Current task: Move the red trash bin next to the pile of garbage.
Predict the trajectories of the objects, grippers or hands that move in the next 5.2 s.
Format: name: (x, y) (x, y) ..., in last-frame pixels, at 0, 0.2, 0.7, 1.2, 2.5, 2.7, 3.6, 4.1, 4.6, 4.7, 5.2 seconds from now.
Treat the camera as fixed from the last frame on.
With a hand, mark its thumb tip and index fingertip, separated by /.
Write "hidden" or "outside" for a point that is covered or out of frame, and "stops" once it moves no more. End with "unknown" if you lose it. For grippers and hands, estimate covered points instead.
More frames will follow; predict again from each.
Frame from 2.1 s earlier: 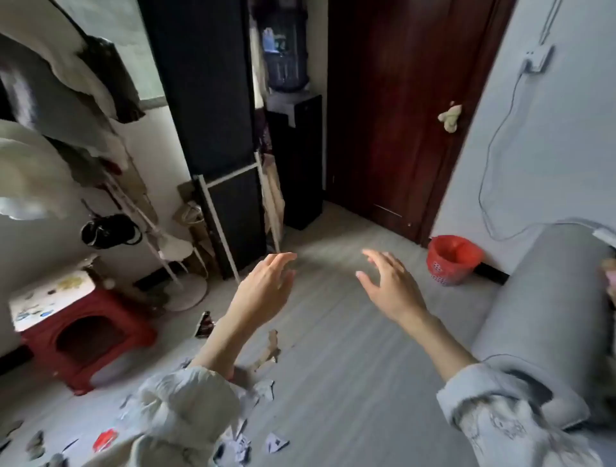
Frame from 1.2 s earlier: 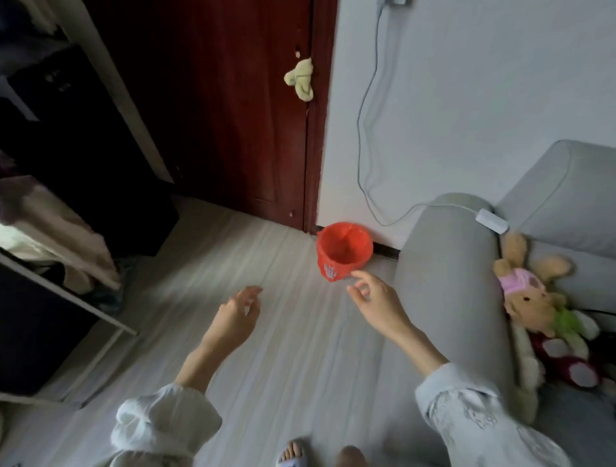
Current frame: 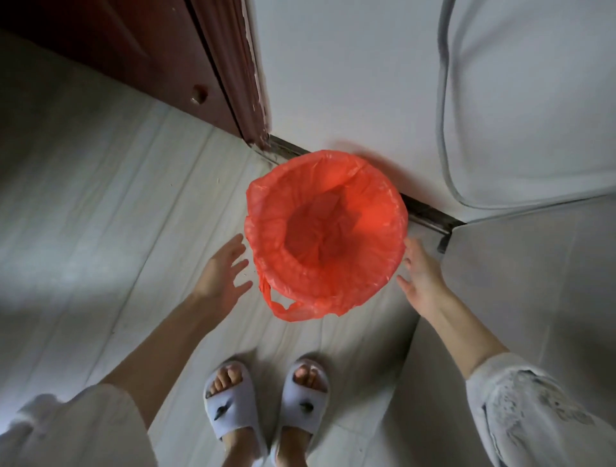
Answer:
red trash bin with red liner: (325, 233) (325, 232) (319, 233) (275, 263) hidden hidden hidden hidden hidden hidden outside
left hand: (237, 242)/(243, 234) (246, 231)/(262, 226) (234, 224)/(251, 225) (130, 269)/(164, 268) unknown
right hand: (405, 235)/(391, 237) (404, 240)/(393, 240) (388, 245)/(386, 240) (357, 269)/(364, 259) unknown

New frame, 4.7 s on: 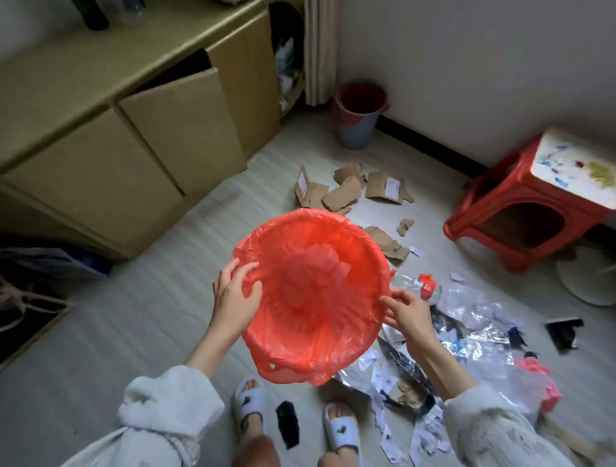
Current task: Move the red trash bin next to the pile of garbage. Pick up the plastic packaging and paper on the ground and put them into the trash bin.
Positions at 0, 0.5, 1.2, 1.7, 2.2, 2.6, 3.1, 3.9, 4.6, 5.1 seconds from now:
red trash bin with red liner: (312, 292) (255, 295) (261, 288) (250, 280) stops
black and silver foil wrapper: (354, 379) (354, 379) (354, 379) (354, 379) (338, 355) (329, 354) (318, 332) (314, 342) (305, 344) (292, 342)
left hand: (257, 282)/(258, 263) (214, 278)/(216, 268) (232, 290)/(229, 280) (295, 330)/(301, 323) (319, 359)/(324, 345) (322, 353)/(325, 329) (307, 343)/(318, 327) (314, 347)/(320, 341) (302, 349)/(311, 344) (292, 341)/(291, 341)
right hand: (381, 300)/(379, 296) (286, 293)/(286, 291) (289, 296)/(290, 293) (319, 344)/(323, 336) (346, 367)/(346, 364) (331, 348)/(330, 349) (325, 340)/(319, 338) (310, 352)/(317, 336) (314, 351)/(309, 343) (300, 373)/(306, 360)

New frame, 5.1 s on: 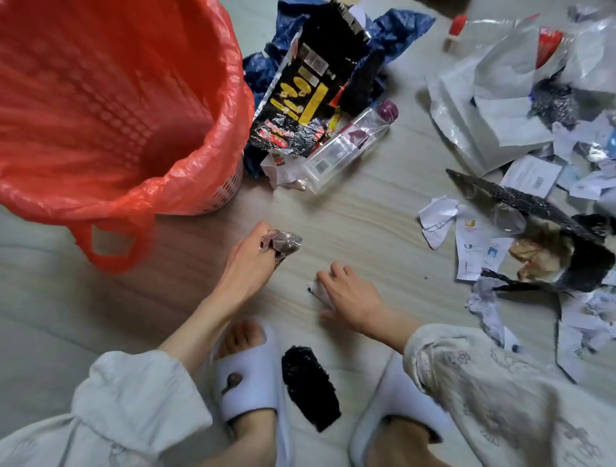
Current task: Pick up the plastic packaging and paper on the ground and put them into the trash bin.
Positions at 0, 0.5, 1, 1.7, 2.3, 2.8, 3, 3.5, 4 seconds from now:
black and silver foil wrapper: (280, 244) (275, 267) (275, 264) (313, 242) (199, 49) outside outside stops
small folded white paper scrap: (321, 293) (293, 375) (342, 314) (406, 234) outside outside (102, 51) hidden hidden
short black bubble wrap piece: (311, 387) (304, 402) (309, 367) (403, 264) (309, 15) outside (56, 101) (57, 196) (57, 196)
left hand: (279, 240)/(277, 242) (294, 264)/(272, 273) (290, 267)/(273, 271) (313, 253)/(320, 229) (255, 125)/(268, 104) (129, 152)/(81, 110) (114, 162)/(73, 97) (70, 138)/(61, 80) (435, 69)/outside
right hand: (317, 305)/(323, 276) (292, 371)/(293, 362) (311, 330)/(304, 318) (417, 238)/(409, 231) (364, 48)/(372, 19) (130, 28)/(129, 13) (156, 79)/(161, 71) (135, 99)/(124, 65) (544, 91)/(532, 22)

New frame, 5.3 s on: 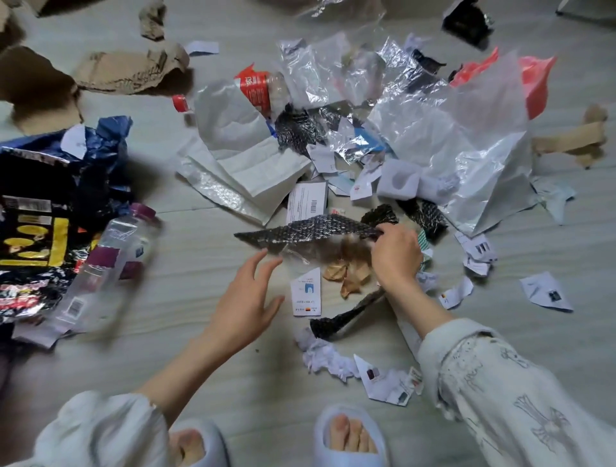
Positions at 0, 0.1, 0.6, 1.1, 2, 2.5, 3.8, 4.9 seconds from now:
long black bubble wrap strip: (313, 229) (322, 230) (304, 245) (263, 261) (215, 285) (214, 293) (228, 295) outside
crumpled brown wrapper scrap: (347, 272) (347, 272) (347, 272) (347, 272) (314, 257) hidden (264, 276) outside
white paper piece with blue logo: (306, 293) (306, 293) (306, 293) (306, 293) (306, 293) (294, 326) (239, 284) hidden
crumpled black plastic scrap: (379, 216) (379, 216) (379, 216) (379, 216) (379, 216) (334, 271) hidden hidden
left hand: (282, 296)/(279, 257) (287, 279)/(277, 234) (302, 273)/(293, 215) (265, 264)/(277, 239) (234, 279)/(216, 268) (230, 288)/(215, 279) (237, 293)/(233, 292) outside
right hand: (386, 235)/(382, 219) (385, 224)/(376, 210) (332, 240)/(318, 224) (275, 297)/(254, 281) (298, 293)/(303, 260) (314, 307)/(299, 278) (257, 283)/(248, 276) outside

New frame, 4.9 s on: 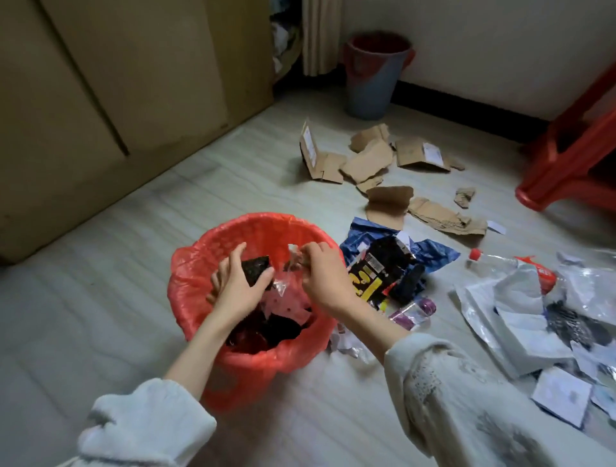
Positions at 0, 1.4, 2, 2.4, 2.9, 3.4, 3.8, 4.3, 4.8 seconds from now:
left hand: (267, 268)/(245, 245) outside outside outside outside outside outside outside outside
right hand: (304, 264)/(300, 251) outside outside outside outside outside outside outside outside

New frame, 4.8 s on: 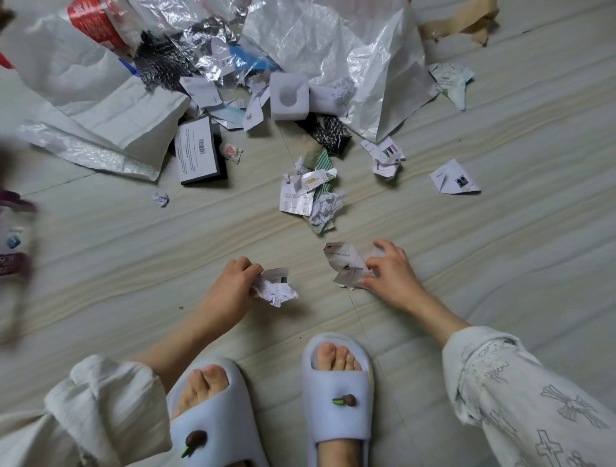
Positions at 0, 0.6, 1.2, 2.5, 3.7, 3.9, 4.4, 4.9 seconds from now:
crumpled white paper: (277, 294) (269, 291) (268, 251) (317, 235) (287, 220) (284, 229) (282, 226) (273, 226)
pointed white printed paper scrap: (273, 278) (264, 277) (263, 238) hidden hidden hidden hidden hidden
long white printed paper scrap: (347, 264) (348, 269) (317, 266) (349, 227) (377, 191) (370, 198) (361, 198) (312, 198)
bunch of white and green-striped paper scraps: (311, 195) (311, 195) (311, 195) (308, 212) (282, 197) (281, 206) (279, 204) (264, 207)
white paper scrap with barcode: (384, 155) (384, 155) (384, 155) (384, 155) (376, 155) (372, 160) (363, 162) (319, 167)
black textured plastic strip: (327, 132) (327, 132) (327, 132) (316, 167) (292, 170) stops
left hand: (246, 292)/(255, 279) (241, 288)/(248, 274) (235, 253)/(248, 241) (289, 219)/(306, 210) (273, 211)/(275, 200) (265, 223)/(274, 206) (266, 215)/(273, 198) (242, 225)/(259, 203)
right hand: (359, 275)/(363, 271) (367, 283)/(370, 281) (338, 276)/(339, 266) (347, 219)/(355, 217) (392, 164)/(395, 149) (385, 175)/(391, 159) (377, 172)/(378, 167) (336, 182)/(339, 184)

